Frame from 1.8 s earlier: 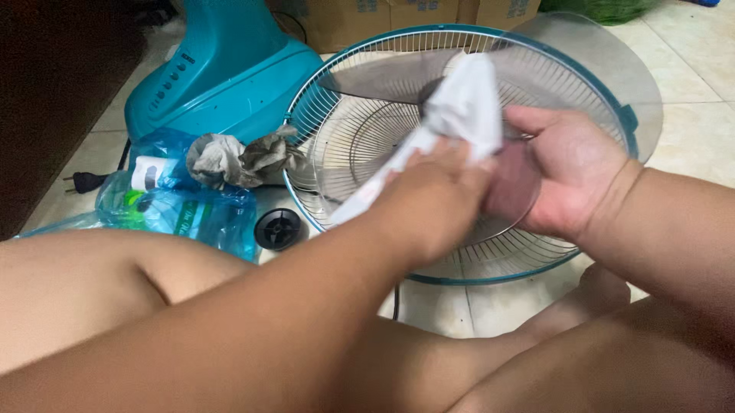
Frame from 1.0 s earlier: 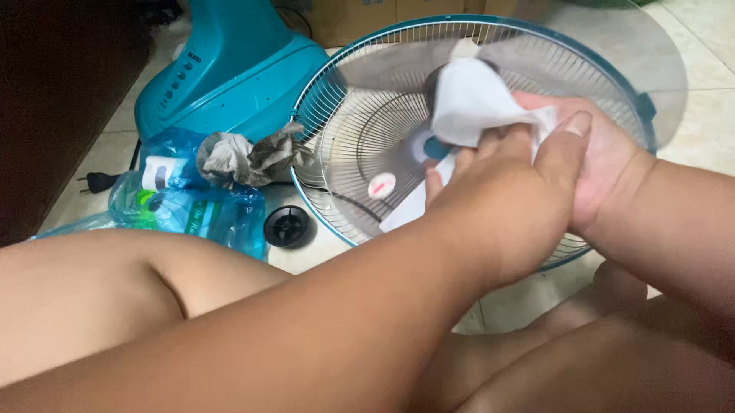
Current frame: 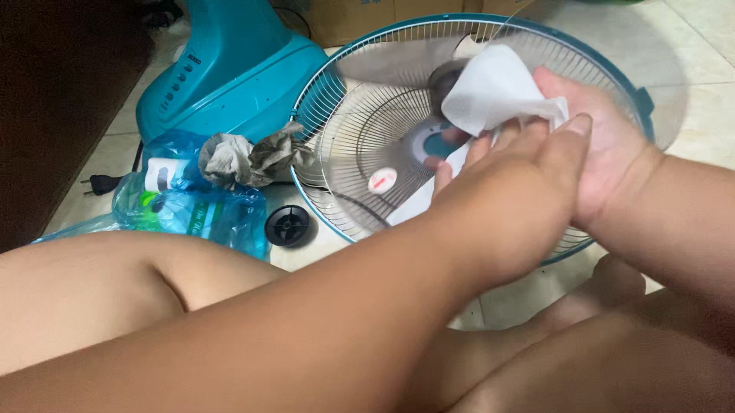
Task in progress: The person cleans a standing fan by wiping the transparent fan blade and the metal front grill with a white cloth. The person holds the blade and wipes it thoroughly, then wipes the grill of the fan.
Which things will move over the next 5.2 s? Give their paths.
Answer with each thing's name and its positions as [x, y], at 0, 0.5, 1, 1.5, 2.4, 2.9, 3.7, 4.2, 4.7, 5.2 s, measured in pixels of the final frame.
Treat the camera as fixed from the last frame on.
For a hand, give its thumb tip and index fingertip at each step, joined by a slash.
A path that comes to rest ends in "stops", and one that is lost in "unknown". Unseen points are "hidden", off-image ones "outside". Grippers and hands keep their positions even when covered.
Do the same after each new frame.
transparent fan blade with dark hub: [462, 87] [468, 70] [467, 51] [440, 75] [339, 75] [286, 83] [315, 116] [294, 32] [413, 7] [442, 56]
white cleaning cloth: [488, 107] [473, 116] [328, 76] [261, 96] [273, 201] [223, 199] [245, 158] [284, 187] [306, 190] [265, 167]
left hand: [563, 155]/[555, 140] [563, 140]/[521, 108] [377, 121]/[341, 106] [302, 94]/[315, 89] [234, 148]/[257, 141] [177, 147]/[205, 140] [186, 98]/[240, 103] [279, 160]/[298, 161] [315, 171]/[330, 178] [290, 185]/[308, 185]
right hand: [523, 47]/[443, 78] [499, 73]/[452, 91] [499, 79]/[471, 76] [481, 112]/[470, 130] [356, 108]/[369, 132] [275, 168]/[301, 118] [311, 170]/[285, 130] outside [446, 84]/[448, 98] [421, 76]/[409, 107]

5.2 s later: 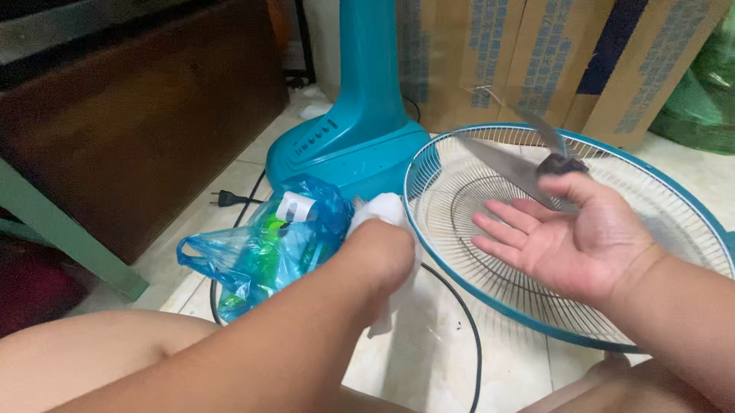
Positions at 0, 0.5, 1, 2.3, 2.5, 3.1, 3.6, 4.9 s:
transparent fan blade with dark hub: [560, 174] [502, 179] [382, 209] [385, 200] [394, 196] [400, 195] [411, 179] [450, 211]
white cleaning cloth: [388, 223] [288, 116] [446, 237] [358, 237] [442, 237] [391, 226] [374, 217] [437, 188]
left hand: [408, 244]/[415, 247] [336, 162]/[335, 152] [493, 274]/[454, 265] [397, 234]/[395, 240] [474, 286]/[469, 256] [408, 260]/[412, 245] [401, 247]/[391, 223] [457, 186]/[437, 164]
right hand: [543, 187]/[514, 205] [492, 219]/[475, 217] [477, 210]/[421, 233] [477, 188]/[391, 229] [498, 195]/[436, 235] [438, 242]/[405, 235] [444, 262]/[416, 218] [418, 266]/[385, 270]

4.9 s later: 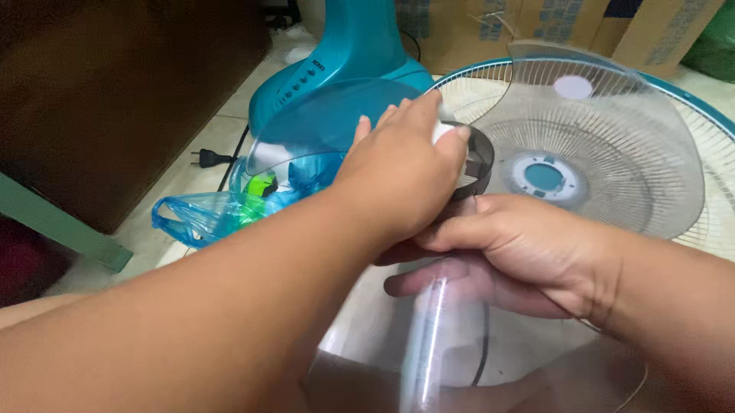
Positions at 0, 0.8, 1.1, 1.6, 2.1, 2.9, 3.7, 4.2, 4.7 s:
transparent fan blade with dark hub: [462, 161] [485, 138] [469, 130] [476, 120] [570, 99] [468, 114] [417, 100] [385, 142] [381, 142]
white cleaning cloth: [444, 133] [460, 117] [425, 103] [378, 187] [406, 240] [330, 178] [312, 144] [434, 175] [522, 178]
left hand: [471, 129]/[444, 102] [463, 164]/[460, 131] [385, 137]/[382, 94] [403, 134]/[385, 168] [362, 166]/[377, 175] [281, 111]/[299, 124] [269, 113]/[278, 115] [498, 201]/[487, 175] [522, 211]/[513, 180]
right hand: [423, 230]/[383, 234] [445, 198]/[413, 205] [447, 204]/[406, 203] [462, 185]/[424, 195] [514, 137]/[489, 137] [571, 88]/[570, 112] [540, 124]/[549, 148] [503, 152]/[458, 159] [517, 146]/[466, 163]

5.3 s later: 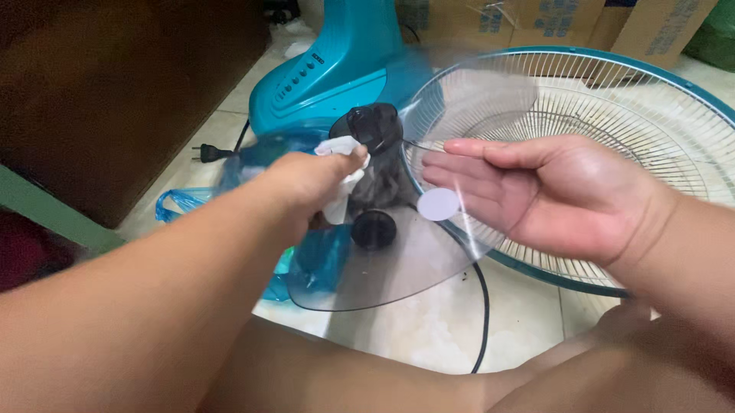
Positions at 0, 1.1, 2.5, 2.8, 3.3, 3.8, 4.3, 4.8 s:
transparent fan blade with dark hub: [367, 130] [465, 91] [478, 135] [488, 118] [487, 115] [505, 103] [537, 101] [530, 113]
white cleaning cloth: [342, 170] [347, 184] [287, 154] [329, 147] [421, 117] [540, 223] [455, 153] [365, 130]
left hand: [359, 157]/[352, 179] [341, 163]/[348, 154] [301, 135]/[305, 130] [328, 132]/[337, 125] [430, 135]/[400, 130] [530, 254]/[523, 179] [475, 196]/[457, 160] [372, 144]/[367, 154]
right hand: [489, 147]/[444, 150] [484, 153]/[491, 176] [505, 146]/[519, 188] [508, 135]/[511, 171] [493, 130]/[490, 170] [514, 107]/[477, 147] [521, 117]/[505, 143] [528, 113]/[505, 147]

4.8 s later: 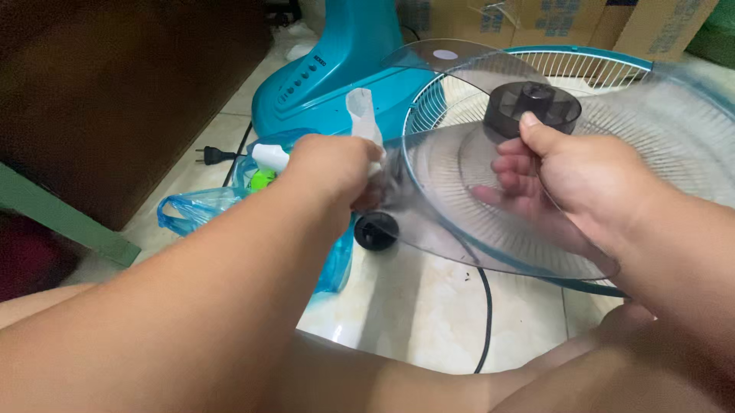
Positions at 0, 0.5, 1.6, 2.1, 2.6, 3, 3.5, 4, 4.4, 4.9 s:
transparent fan blade with dark hub: [532, 114] [541, 112] [475, 140] [471, 157] [487, 150] [478, 141] [456, 148] [491, 131] [435, 161] [459, 154]
white cleaning cloth: [367, 132] [353, 146] [269, 121] [296, 162] [398, 227] [380, 166] [385, 191] [295, 149] [360, 172] [268, 136]
left hand: [374, 146]/[369, 156] [366, 140]/[374, 153] [275, 90]/[291, 115] [308, 145]/[314, 147] [384, 173]/[401, 180] [387, 136]/[401, 159] [372, 142]/[378, 152] [261, 116]/[315, 110] [307, 100]/[396, 99] [212, 103]/[297, 90]
right hand: [530, 114]/[507, 148] [497, 140]/[472, 157] [528, 98]/[543, 158] [470, 150]/[481, 195] [480, 141]/[489, 192] [469, 153]/[488, 189] [451, 166]/[477, 197] [488, 139]/[509, 178] [439, 168]/[468, 212] [464, 162]/[491, 199]

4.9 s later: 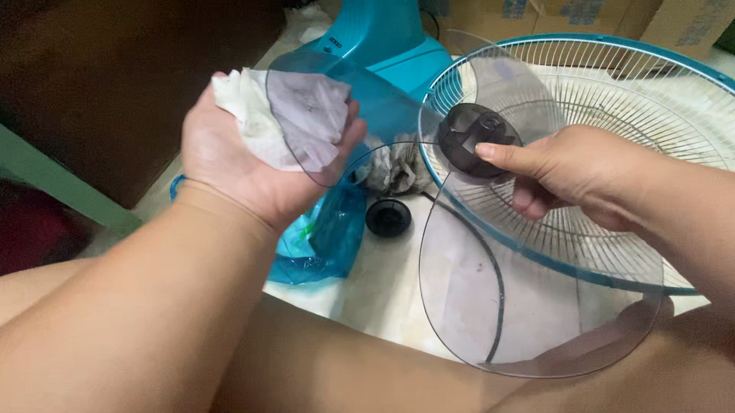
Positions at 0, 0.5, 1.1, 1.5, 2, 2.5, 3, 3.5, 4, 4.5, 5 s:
transparent fan blade with dark hub: [479, 142] [484, 131] [503, 138] [470, 147] [516, 128] [487, 111] [589, 79] [593, 59] [501, 129] [512, 115] [487, 121]
white cleaning cloth: [285, 117] [308, 136] [358, 202] [271, 157] [399, 208] [416, 210] [429, 200] [414, 177] [329, 182] [341, 186] [436, 190]
left hand: [229, 80]/[316, 70] [231, 86]/[343, 84] [335, 145]/[374, 154] [265, 115]/[295, 123] [400, 174]/[420, 187] [458, 215]/[447, 222] [441, 166]/[450, 173] [432, 146]/[448, 156] [329, 126]/[348, 146] [327, 134]/[354, 148] [455, 154]/[462, 179]
right hand: [484, 151]/[510, 191] [486, 145]/[521, 181] [499, 151]/[536, 182] [475, 162]/[519, 188] [514, 138]/[536, 173] [496, 159]/[510, 168] [562, 113]/[557, 130] [567, 80]/[548, 119] [535, 112]/[563, 141] [519, 129]/[556, 159] [506, 141]/[528, 174]

